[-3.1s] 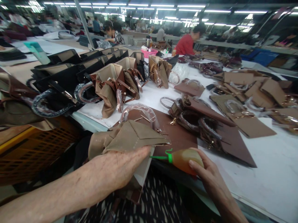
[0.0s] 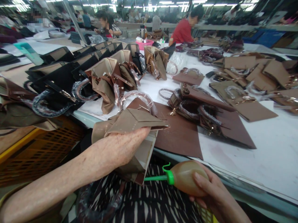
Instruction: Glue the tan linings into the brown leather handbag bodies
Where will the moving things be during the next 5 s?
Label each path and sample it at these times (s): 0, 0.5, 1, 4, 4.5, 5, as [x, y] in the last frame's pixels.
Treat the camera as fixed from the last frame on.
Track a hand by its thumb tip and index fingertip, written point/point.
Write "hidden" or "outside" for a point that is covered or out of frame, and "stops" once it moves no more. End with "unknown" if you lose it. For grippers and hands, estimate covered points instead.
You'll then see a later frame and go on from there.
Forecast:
amber glue bottle with green nozzle: [188, 177] [190, 178] [189, 154] outside [175, 51] [177, 57]
brown leather handbag with tan lining: [129, 144] [129, 143] [129, 145] hidden hidden [148, 118]
left hand: [129, 139]/[148, 129] [128, 141]/[150, 130] [132, 132]/[147, 126] unknown
right hand: [193, 170]/[183, 166] [194, 171]/[185, 162] [189, 156]/[193, 145] outside/[279, 108] [198, 41]/[173, 53] [197, 45]/[173, 55]

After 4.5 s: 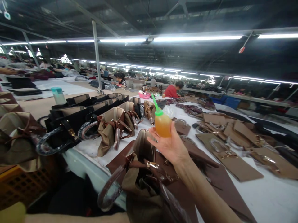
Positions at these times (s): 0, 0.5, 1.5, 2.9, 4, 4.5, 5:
amber glue bottle with green nozzle: [162, 124] [164, 127] [167, 131] [172, 134] [171, 136] [180, 137] [201, 159]
brown leather handbag with tan lining: hidden [143, 170] [148, 165] [150, 166] [152, 168] [153, 167] hidden
right hand: [174, 122]/[162, 125] [174, 124]/[162, 124] [177, 126]/[164, 127] [180, 128]/[169, 129] [180, 130]/[169, 132] [189, 131]/[176, 132] [210, 155]/[198, 148]

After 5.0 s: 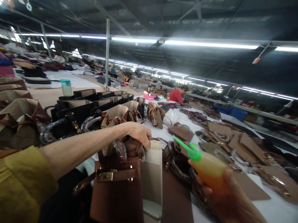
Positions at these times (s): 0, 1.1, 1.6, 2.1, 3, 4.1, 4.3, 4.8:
amber glue bottle with green nozzle: [210, 170] [183, 187] [181, 191] [181, 198] [177, 190] outside outside [176, 221]
brown leather handbag with tan lining: hidden [95, 216] [91, 217] [92, 214] [96, 215] [97, 214] [98, 213] [111, 184]
right hand: [222, 168]/[206, 158] [183, 194]/[188, 173] [181, 203]/[187, 178] [181, 209]/[186, 182] [177, 197]/[182, 176] outside/[171, 205] outside/[168, 214] [180, 221]/[178, 200]

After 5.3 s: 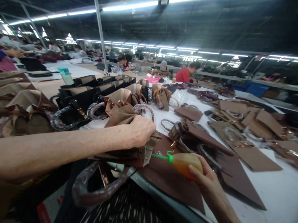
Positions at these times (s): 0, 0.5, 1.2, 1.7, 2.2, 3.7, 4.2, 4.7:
amber glue bottle with green nozzle: [186, 164] [176, 153] [176, 160] [175, 157] [176, 162] [175, 165] [176, 169] [179, 177]
brown leather handbag with tan lining: [127, 142] [127, 142] [126, 148] [125, 152] [123, 158] stops
left hand: [146, 137]/[146, 134] [145, 139]/[145, 135] [141, 146]/[143, 138] [140, 149]/[142, 142] [136, 156]/[141, 147] [140, 156]/[143, 149] [140, 157]/[142, 150] [138, 158]/[142, 150]
right hand: [190, 164]/[189, 156] [176, 156]/[181, 147] [179, 160]/[180, 153] [176, 157]/[179, 150] [177, 161]/[178, 155] [176, 165]/[179, 158] [178, 167]/[178, 162] [182, 173]/[180, 168]

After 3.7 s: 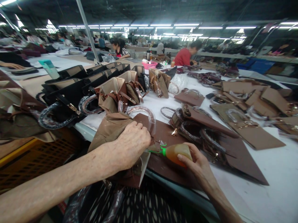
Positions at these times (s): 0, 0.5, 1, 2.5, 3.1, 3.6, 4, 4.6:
amber glue bottle with green nozzle: [178, 154] [179, 158] [183, 166] [182, 186] [184, 184] [189, 193] [180, 171] [177, 158]
right hand: [179, 153]/[182, 146] [181, 156]/[181, 150] [185, 162]/[183, 155] [185, 180]/[179, 179] [187, 177]/[180, 176] [191, 187]/[188, 175] [181, 170]/[184, 161] [177, 161]/[183, 151]

